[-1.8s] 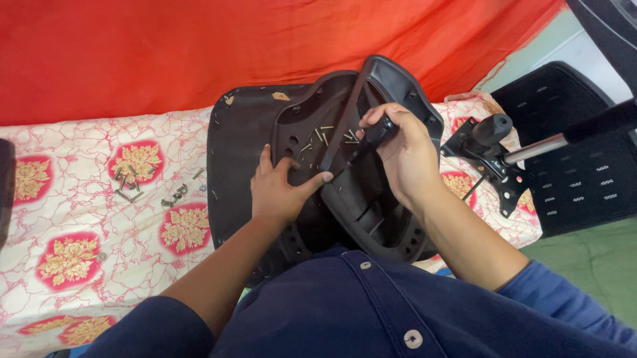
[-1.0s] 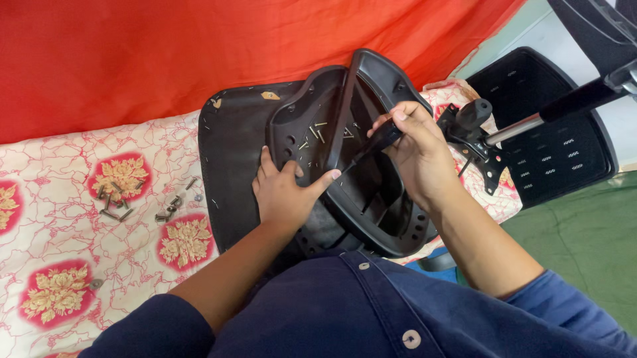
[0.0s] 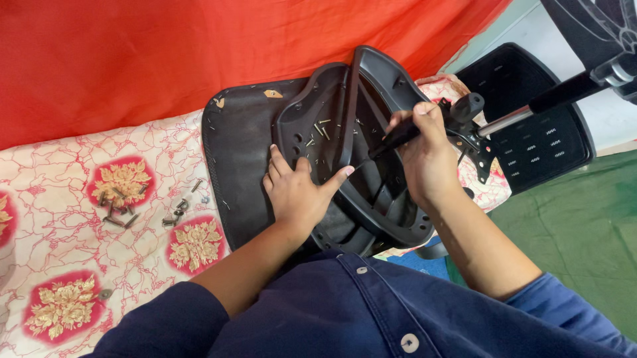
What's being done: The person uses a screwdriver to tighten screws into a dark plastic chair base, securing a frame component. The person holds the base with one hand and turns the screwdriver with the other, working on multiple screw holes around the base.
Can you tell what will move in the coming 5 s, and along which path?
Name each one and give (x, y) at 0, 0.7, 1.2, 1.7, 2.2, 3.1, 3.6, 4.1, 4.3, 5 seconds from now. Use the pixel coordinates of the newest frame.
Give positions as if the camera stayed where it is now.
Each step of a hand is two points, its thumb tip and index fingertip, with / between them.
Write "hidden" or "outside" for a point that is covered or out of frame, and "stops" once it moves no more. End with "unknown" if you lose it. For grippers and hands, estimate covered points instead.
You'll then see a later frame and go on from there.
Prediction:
black-handled screwdriver: (391, 141) (383, 141) (374, 147) (360, 152) (349, 152) (351, 146) (355, 153) (350, 153) (349, 157) (354, 163)
left hand: (348, 171)/(304, 166) (346, 177)/(300, 168) (327, 183)/(289, 174) (318, 189)/(285, 187) (312, 189)/(278, 176) (312, 193)/(278, 180) (312, 196)/(277, 184) stops
right hand: (420, 110)/(414, 112) (404, 106)/(399, 110) (392, 104)/(380, 117) (372, 114)/(346, 128) (360, 114)/(345, 145) (364, 110)/(356, 118) (369, 107)/(354, 130) (369, 117)/(346, 141) (368, 119)/(339, 138) (374, 124)/(353, 141)

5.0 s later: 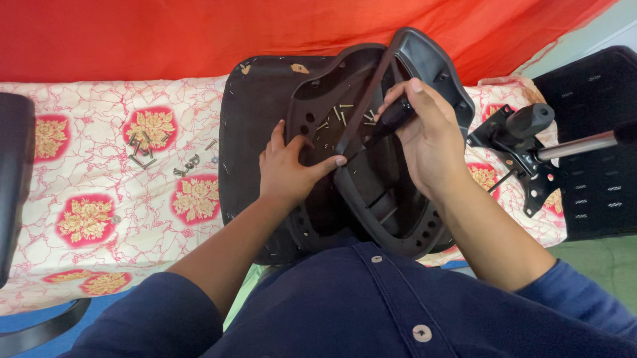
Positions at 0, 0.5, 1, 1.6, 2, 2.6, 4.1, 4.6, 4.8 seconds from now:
black-handled screwdriver: (388, 121) (392, 125) (393, 121) (402, 114) (399, 118) (392, 118) (403, 124) (407, 119) (408, 124)
right hand: (417, 82)/(392, 99) (417, 88)/(403, 96) (407, 96)/(403, 103) (394, 120)/(403, 100) (393, 116)/(398, 102) (385, 130)/(393, 106) (396, 124)/(401, 107) (392, 117)/(410, 112) (391, 120)/(413, 117)

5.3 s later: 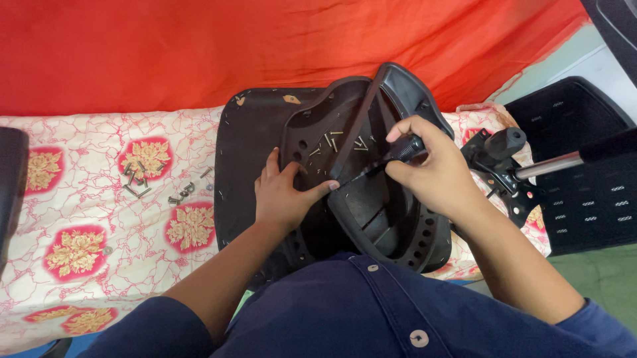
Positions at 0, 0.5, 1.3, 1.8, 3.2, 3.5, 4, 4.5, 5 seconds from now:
black-handled screwdriver: (394, 154) (399, 155) (377, 152) (386, 157) (386, 162) (383, 158) (383, 160) stops
right hand: (387, 168)/(388, 142) (395, 165)/(410, 138) (373, 165)/(384, 138) (375, 166)/(396, 140) (374, 170)/(396, 147) (366, 163)/(389, 148) (376, 151)/(397, 153) (380, 155)/(394, 154) (379, 165)/(392, 149)

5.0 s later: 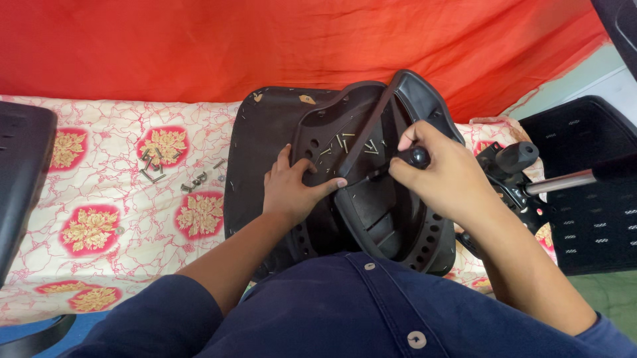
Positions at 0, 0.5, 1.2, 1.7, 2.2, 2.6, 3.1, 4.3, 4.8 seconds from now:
black-handled screwdriver: (398, 162) (398, 160) (399, 157) (402, 163) (398, 160) (393, 158) (394, 153) stops
right hand: (390, 165)/(404, 150) (392, 168)/(403, 148) (388, 162)/(408, 146) (390, 166)/(412, 147) (382, 169)/(400, 145) (389, 171)/(406, 139) (388, 159)/(399, 137) (389, 155)/(405, 137) (388, 159)/(397, 137)

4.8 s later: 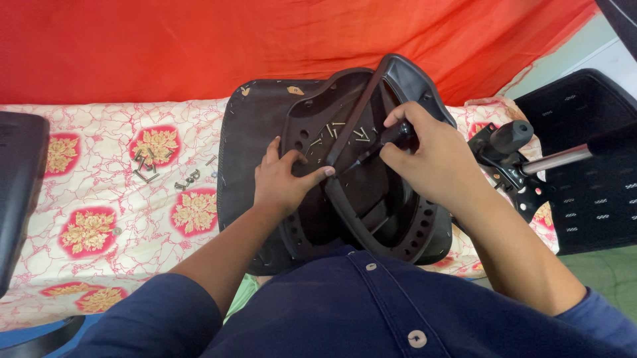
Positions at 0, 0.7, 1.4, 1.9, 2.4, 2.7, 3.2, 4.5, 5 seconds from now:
left hand: (332, 174)/(302, 163) (331, 175)/(301, 162) (329, 173)/(302, 162) (330, 174)/(302, 162) (328, 174)/(299, 162) (304, 161)/(292, 139) (302, 175)/(286, 133) (298, 177)/(284, 135) (303, 175)/(287, 133)
right hand: (383, 148)/(391, 125) (378, 141)/(390, 132) (381, 150)/(391, 121) (380, 141)/(380, 115) (399, 112)/(393, 117) (404, 107)/(386, 120) (421, 88)/(401, 111) (406, 103)/(378, 108) (404, 117)/(384, 119)

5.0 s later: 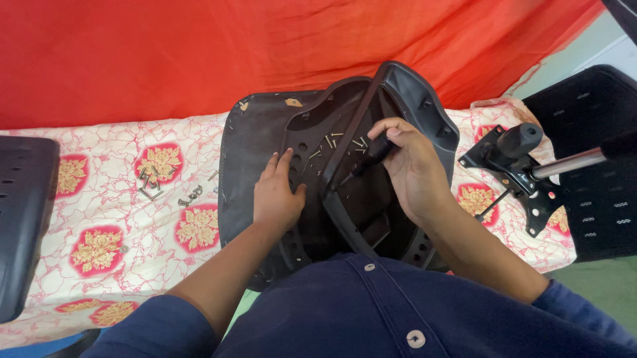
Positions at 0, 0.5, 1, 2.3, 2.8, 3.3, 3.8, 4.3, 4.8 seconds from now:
black-handled screwdriver: (373, 154) (380, 154) (387, 148) (417, 147) (428, 145) (439, 149) (443, 146) (440, 147) (431, 146)
left hand: (303, 188)/(287, 149) (309, 188)/(293, 150) (312, 189)/(297, 151) (328, 187)/(313, 151) (333, 185)/(319, 150) (339, 182)/(330, 148) (344, 182)/(336, 147) (343, 182)/(334, 146) (334, 181)/(325, 144)
right hand: (395, 132)/(376, 134) (403, 127)/(382, 133) (412, 119)/(394, 128) (445, 113)/(431, 120) (460, 112)/(442, 126) (474, 123)/(464, 127) (478, 119)/(462, 123) (470, 122)/(462, 125) (460, 115)/(441, 115)

